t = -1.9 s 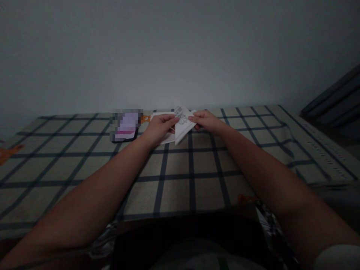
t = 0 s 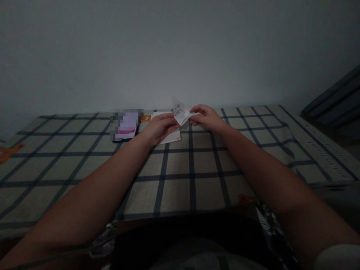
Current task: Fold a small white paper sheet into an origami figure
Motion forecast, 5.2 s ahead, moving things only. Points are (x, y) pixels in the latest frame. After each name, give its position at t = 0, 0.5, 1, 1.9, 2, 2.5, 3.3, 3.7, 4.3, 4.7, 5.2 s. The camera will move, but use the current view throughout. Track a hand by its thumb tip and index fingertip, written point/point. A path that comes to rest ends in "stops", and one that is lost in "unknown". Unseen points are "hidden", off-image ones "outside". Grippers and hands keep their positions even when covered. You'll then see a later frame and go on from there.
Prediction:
small white printed paper: (182, 113) (183, 115) (182, 123) (181, 126) (181, 127) (180, 130) (180, 123) (179, 129) (180, 126) (182, 123) (187, 131)
left hand: (178, 121)/(180, 116) (180, 120)/(178, 122) (179, 118)/(177, 120) (182, 120)/(179, 127) (182, 120)/(177, 129) (182, 123)/(181, 129) (176, 118)/(176, 121) (180, 122)/(180, 123) (176, 119)/(176, 121) (181, 119)/(178, 124) (184, 125)/(183, 130)
right hand: (190, 118)/(191, 112) (188, 115)/(191, 115) (186, 117)/(189, 117) (184, 118)/(186, 120) (183, 120)/(185, 122) (182, 124)/(185, 123) (194, 116)/(195, 116) (183, 123)/(184, 125) (187, 121)/(189, 124) (188, 118)/(190, 120) (185, 122)/(187, 126)

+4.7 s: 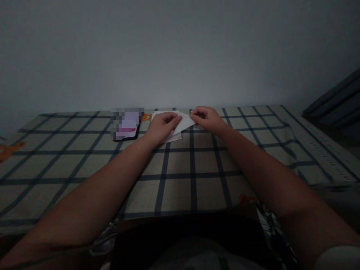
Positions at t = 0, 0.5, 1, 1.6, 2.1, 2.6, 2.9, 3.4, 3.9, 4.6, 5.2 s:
small white printed paper: (183, 122) (188, 130) (196, 118) (186, 118) (180, 120) (186, 119) (185, 121) (180, 122) (178, 118) (186, 110) (185, 108)
left hand: (182, 118)/(179, 123) (186, 125)/(184, 130) (183, 120)/(182, 126) (183, 117)/(181, 112) (177, 107)/(175, 112) (183, 118)/(182, 118) (182, 114)/(178, 120) (180, 114)/(176, 117) unknown
right hand: (190, 117)/(192, 120) (187, 122)/(189, 125) (195, 108)/(199, 113) (190, 111)/(193, 118) (190, 119)/(185, 110) (190, 111)/(194, 117) (188, 116)/(191, 103) (189, 123)/(188, 118) (191, 121)/(193, 119) (193, 109)/(201, 114) (193, 109)/(201, 110)

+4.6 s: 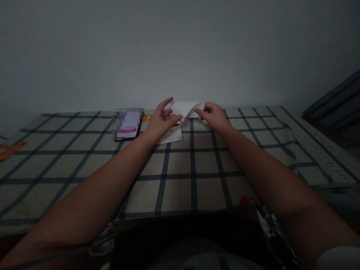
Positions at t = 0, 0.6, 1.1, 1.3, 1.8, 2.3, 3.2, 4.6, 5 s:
small white printed paper: (186, 110) (186, 109) (185, 111) (184, 115) (186, 120) (185, 127) (188, 131) stops
left hand: (182, 115)/(175, 102) (178, 114)/(171, 115) (176, 116)/(168, 102) (177, 118)/(172, 104) (184, 122)/(179, 121) (180, 117)/(182, 120) (188, 127)/(184, 130) stops
right hand: (194, 110)/(201, 114) (194, 109)/(202, 111) (194, 110)/(197, 100) (194, 115)/(194, 100) (193, 111)/(195, 113) (191, 116)/(191, 118) stops

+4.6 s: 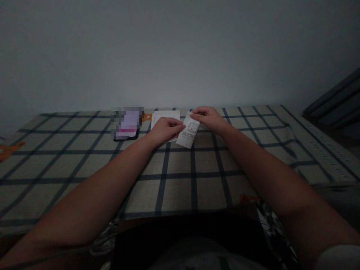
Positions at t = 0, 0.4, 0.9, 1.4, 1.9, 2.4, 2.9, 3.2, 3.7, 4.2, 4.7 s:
small white printed paper: (188, 130) (189, 130) (187, 122) (186, 120) (187, 120) (184, 123) (184, 125) (185, 127) (185, 128) (185, 126) (187, 125)
left hand: (186, 127)/(185, 130) (186, 127)/(186, 129) (182, 120)/(182, 122) (182, 119)/(181, 121) (182, 119)/(180, 122) (180, 121)/(178, 124) (182, 119)/(180, 124) (182, 120)/(180, 125) (183, 120)/(181, 126) (181, 117)/(178, 125) (183, 120)/(182, 125)

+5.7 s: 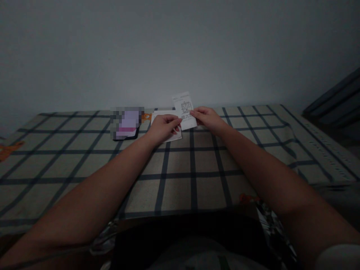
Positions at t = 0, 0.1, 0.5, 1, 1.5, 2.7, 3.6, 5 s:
small white printed paper: (184, 111) (184, 109) (183, 113) (180, 111) (177, 114) (178, 122) (180, 128) (177, 134)
right hand: (188, 113)/(191, 118) (188, 114)/(190, 118) (188, 117)/(192, 120) (187, 120)/(190, 121) (187, 124)/(187, 122) (184, 120)/(186, 121) (184, 118)/(187, 117) (188, 126)/(189, 125)

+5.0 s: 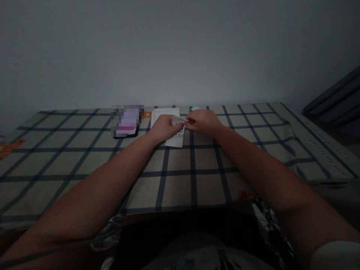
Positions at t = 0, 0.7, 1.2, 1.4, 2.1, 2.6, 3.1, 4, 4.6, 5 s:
small white printed paper: (177, 132) (177, 134) (185, 124) (187, 126) (187, 127) (185, 119) (185, 117) (185, 122) (188, 116) (184, 116)
left hand: (184, 124)/(181, 129) (184, 127)/(181, 130) (185, 116)/(182, 118) (185, 117)/(182, 119) (183, 119)/(182, 122) (177, 115)/(176, 117) (175, 113)/(174, 115) (178, 117)/(178, 116) (177, 109)/(177, 113) (178, 108)/(179, 114)
right hand: (187, 124)/(189, 123) (190, 119)/(189, 121) (184, 117)/(185, 119) (185, 117)/(186, 118) (186, 120)/(186, 120) (194, 114)/(193, 114) (198, 109)/(198, 109) (188, 118)/(187, 119) (188, 110)/(190, 110) (187, 111)/(187, 110)

